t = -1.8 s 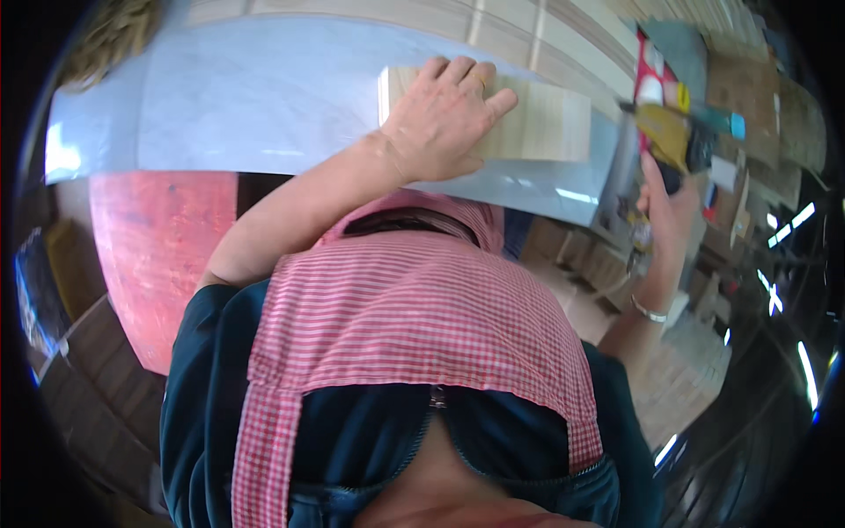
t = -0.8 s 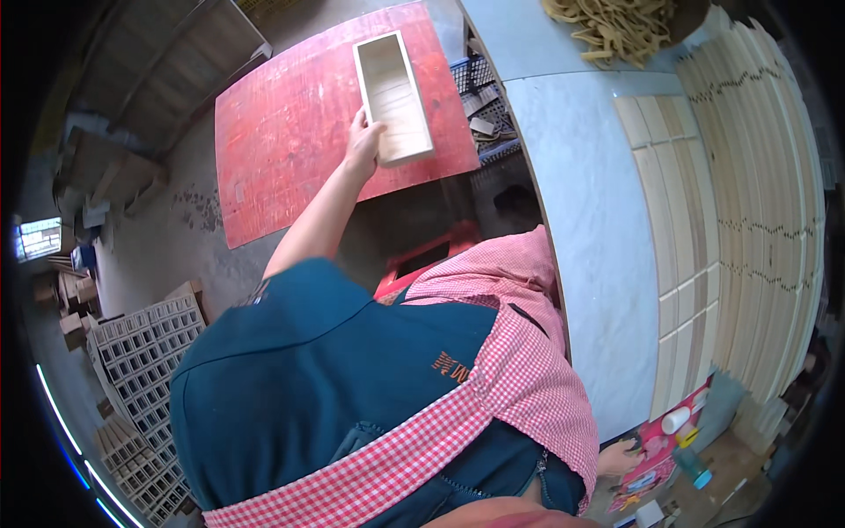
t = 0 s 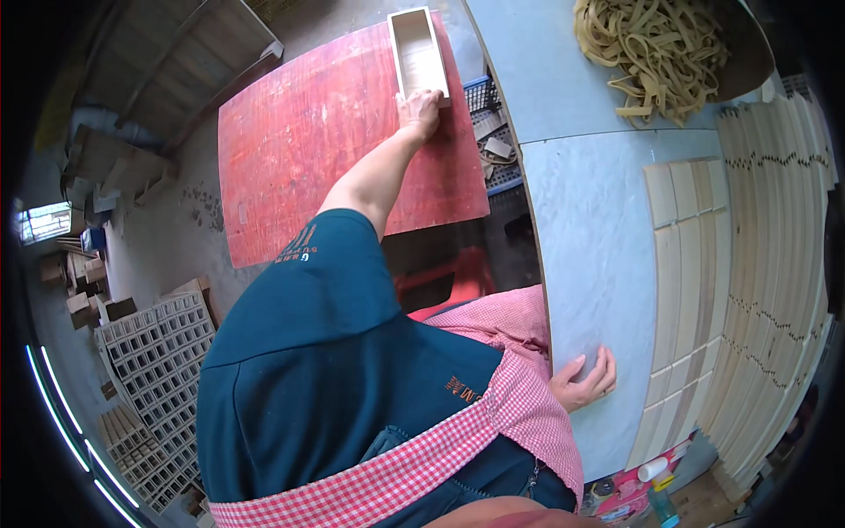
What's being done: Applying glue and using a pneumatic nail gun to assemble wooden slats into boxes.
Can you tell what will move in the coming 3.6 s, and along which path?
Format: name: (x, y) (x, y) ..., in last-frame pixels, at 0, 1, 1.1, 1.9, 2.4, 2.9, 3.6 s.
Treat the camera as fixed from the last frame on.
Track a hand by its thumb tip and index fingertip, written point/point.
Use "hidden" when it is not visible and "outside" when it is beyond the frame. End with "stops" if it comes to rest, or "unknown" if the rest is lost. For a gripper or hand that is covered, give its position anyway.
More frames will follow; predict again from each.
assembled wooden box: (417, 57) (417, 32) (421, 37) (451, 59) stops
grooved folding wooden slat: hidden hidden hidden (655, 336) (680, 356) (644, 365) (628, 370)
left hand: (429, 104)/(438, 97) (433, 69)/(436, 61) (411, 51)/(408, 38) (637, 165)/(658, 173) (634, 236)/(632, 228) (650, 286)/(642, 277) (625, 325)/(660, 282)
right hand: (583, 360)/(602, 346) (573, 354)/(597, 341) (614, 373)/(638, 367) (632, 451)/(648, 446) (650, 429)/(660, 420) (612, 401)/(619, 402) (604, 381)/(614, 394)

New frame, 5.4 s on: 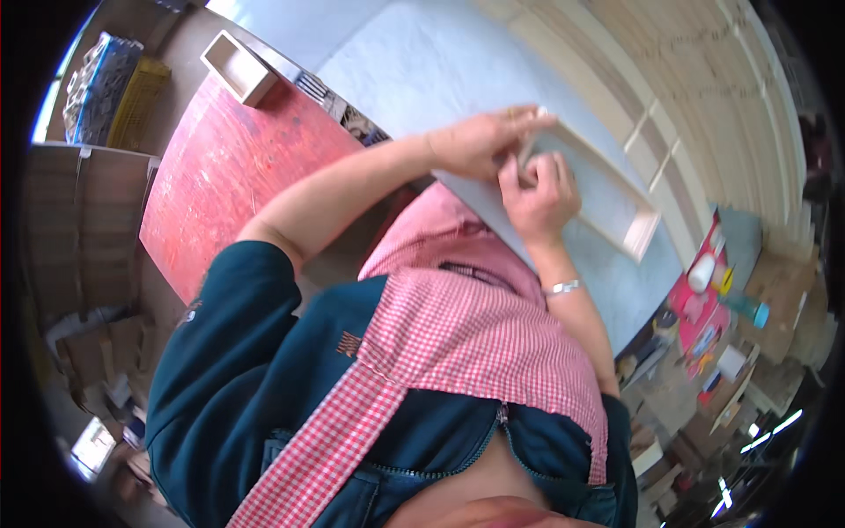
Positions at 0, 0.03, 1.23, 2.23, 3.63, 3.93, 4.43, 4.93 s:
tan rubber band: hidden hidden (582, 65) (549, 145) (531, 160) (524, 126) (519, 133) (531, 131)
left hand: (503, 170)/(552, 130) (506, 171)/(555, 127) (512, 181)/(557, 123) (504, 162)/(535, 103) (489, 157)/(520, 118) (499, 154)/(510, 140) (503, 150)/(503, 136) (527, 170)/(520, 156)
right hand: (511, 171)/(529, 189) (513, 169)/(530, 185) (583, 22)/(582, 25) (489, 215)/(499, 219) (560, 170)/(557, 168) (560, 49)/(582, 29) (528, 168)/(537, 181) (537, 171)/(539, 176)

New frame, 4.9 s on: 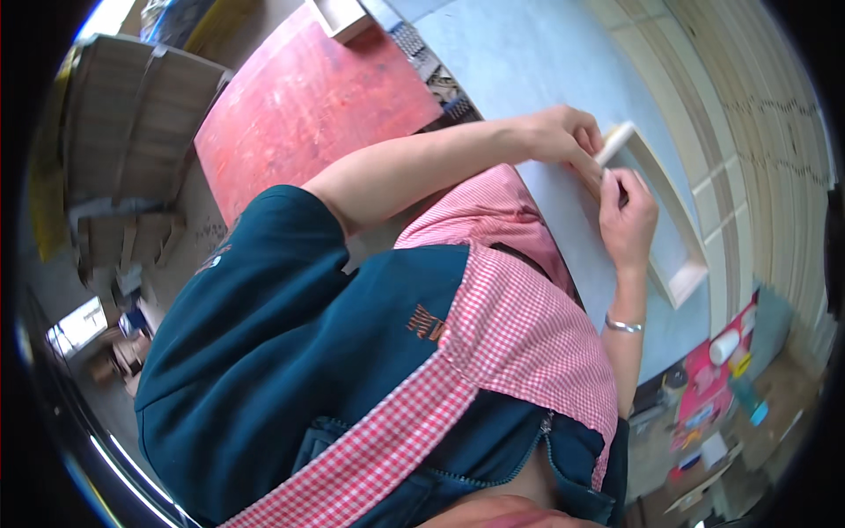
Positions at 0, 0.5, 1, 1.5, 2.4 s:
assembled wooden box: (339, 13) (339, 13) (336, 13) (337, 16) (341, 108)
grooved folding wooden slat: (647, 215) (642, 204) (640, 206) (640, 210) (631, 198)
left hand: (595, 173)/(591, 158) (357, 36)/(347, 37) (370, 20)/(357, 26) (366, 33)/(359, 34) (390, 155)/(381, 121)
right hand: (604, 177)/(605, 183) (611, 184)/(610, 193) (617, 200)/(613, 209) (624, 201)/(619, 203) (391, 125)/(399, 126)

